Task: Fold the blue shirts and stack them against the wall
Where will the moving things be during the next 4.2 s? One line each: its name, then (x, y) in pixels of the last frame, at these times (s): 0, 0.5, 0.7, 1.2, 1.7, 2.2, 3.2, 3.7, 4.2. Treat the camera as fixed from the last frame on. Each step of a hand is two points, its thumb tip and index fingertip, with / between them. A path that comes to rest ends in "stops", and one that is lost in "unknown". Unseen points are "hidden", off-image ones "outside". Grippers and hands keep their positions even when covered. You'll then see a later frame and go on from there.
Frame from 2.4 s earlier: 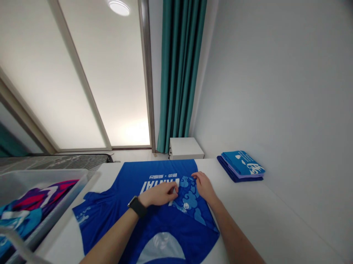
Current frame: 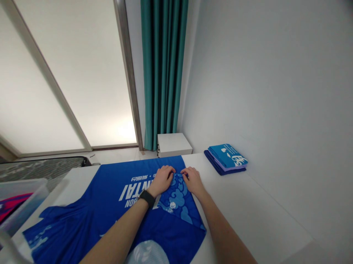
left hand: (171, 173)/(175, 174) (170, 174)/(175, 176) (170, 174)/(175, 176) (170, 175)/(175, 176) (170, 174)/(175, 176) (179, 178)/(181, 172) (166, 193)/(167, 179) (150, 211)/(158, 193) (150, 212)/(158, 195)
right hand: (184, 175)/(181, 175) (186, 173)/(182, 172) (185, 174)/(182, 175) (189, 173)/(187, 174) (186, 175)/(186, 175) (186, 175)/(186, 172) (186, 175)/(185, 172) (186, 175)/(185, 172) (179, 181)/(179, 172)

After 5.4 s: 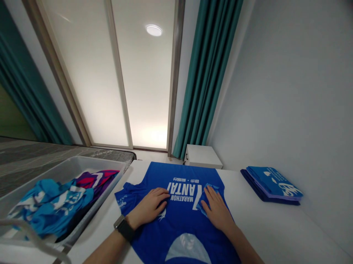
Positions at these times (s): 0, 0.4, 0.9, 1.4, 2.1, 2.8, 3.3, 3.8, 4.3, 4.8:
left hand: (166, 202)/(172, 197) (163, 200)/(169, 197) (139, 185)/(137, 178) (136, 190)/(136, 176) (145, 184)/(150, 174) (148, 185)/(156, 180) (142, 182)/(144, 184) (140, 183)/(145, 181) stops
right hand: (202, 201)/(204, 189) (177, 206)/(174, 196) (167, 210)/(161, 205) (167, 210)/(161, 205) (168, 209)/(161, 205) (167, 210)/(161, 206) (167, 210)/(161, 205) (147, 223)/(145, 219) (156, 195)/(153, 197) (163, 182)/(163, 180)

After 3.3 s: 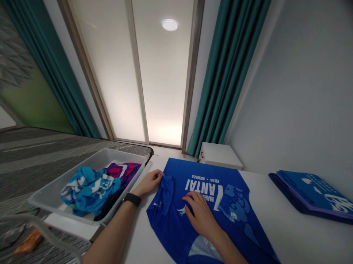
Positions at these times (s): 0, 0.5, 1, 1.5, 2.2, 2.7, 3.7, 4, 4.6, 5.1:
left hand: (163, 176)/(165, 178) (161, 177)/(165, 176) (161, 177)/(165, 175) (162, 176)/(165, 175) (162, 174)/(165, 172) (161, 174)/(164, 172) (163, 174)/(166, 172) (163, 174)/(166, 172) (176, 224)/(172, 213) (153, 223)/(155, 224)
right hand: (188, 205)/(182, 200) (170, 215)/(167, 211) (177, 190)/(174, 191) (183, 177)/(182, 176) (171, 223)/(162, 213) (173, 225)/(162, 221) (179, 215)/(175, 218) (186, 183)/(188, 183) (185, 180)/(182, 174) (189, 195)/(184, 186)

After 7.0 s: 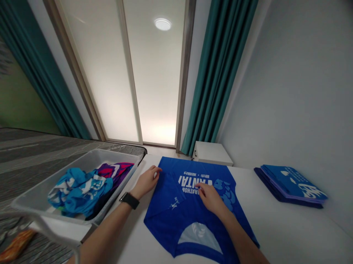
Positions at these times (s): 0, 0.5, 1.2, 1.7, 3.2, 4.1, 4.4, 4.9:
left hand: (158, 174)/(162, 173) (159, 173)/(164, 171) (158, 173)/(162, 172) (157, 172)/(158, 174) (156, 172)/(155, 173) (156, 171)/(157, 170) (168, 187)/(168, 174) (167, 191)/(166, 177)
right hand: (200, 189)/(195, 187) (196, 190)/(192, 188) (171, 170)/(171, 170) (172, 171)/(170, 169) (171, 172)/(168, 167) (165, 182)/(165, 172) (174, 173)/(172, 170) (172, 171)/(170, 169)

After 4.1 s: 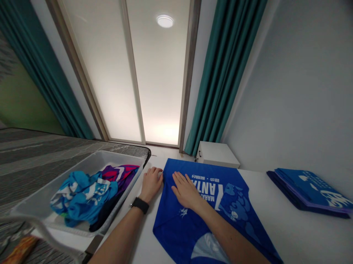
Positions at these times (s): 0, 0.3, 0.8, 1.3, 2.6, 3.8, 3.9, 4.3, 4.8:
left hand: (162, 174)/(163, 173) (177, 192)/(175, 178) (175, 196)/(173, 181) (174, 195)/(172, 181) (159, 181)/(161, 174) (163, 185)/(163, 175) (163, 184)/(164, 174) (174, 194)/(172, 180) (174, 195)/(173, 181)
right hand: (173, 187)/(172, 175) (181, 177)/(178, 173) (179, 174)/(177, 172) (183, 188)/(179, 177) (184, 222)/(181, 201) (194, 215)/(190, 196) (193, 211)/(189, 193) (174, 186)/(172, 175) (177, 180)/(176, 170)

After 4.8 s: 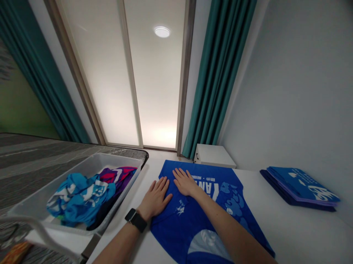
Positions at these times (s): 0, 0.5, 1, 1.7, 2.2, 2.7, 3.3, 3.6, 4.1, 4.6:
left hand: (172, 195)/(170, 181) (174, 197)/(172, 181) (171, 193)/(168, 180) (165, 191)/(168, 180) (167, 194)/(168, 181) (165, 211)/(169, 194) (151, 226)/(161, 206) (147, 247)/(160, 220) (142, 252)/(159, 225) (142, 254)/(159, 225)
right hand: (174, 180)/(173, 171) (173, 186)/(170, 175) (174, 185)/(174, 174) (172, 189)/(170, 176) (172, 194)/(171, 181) (172, 195)/(171, 181) unknown

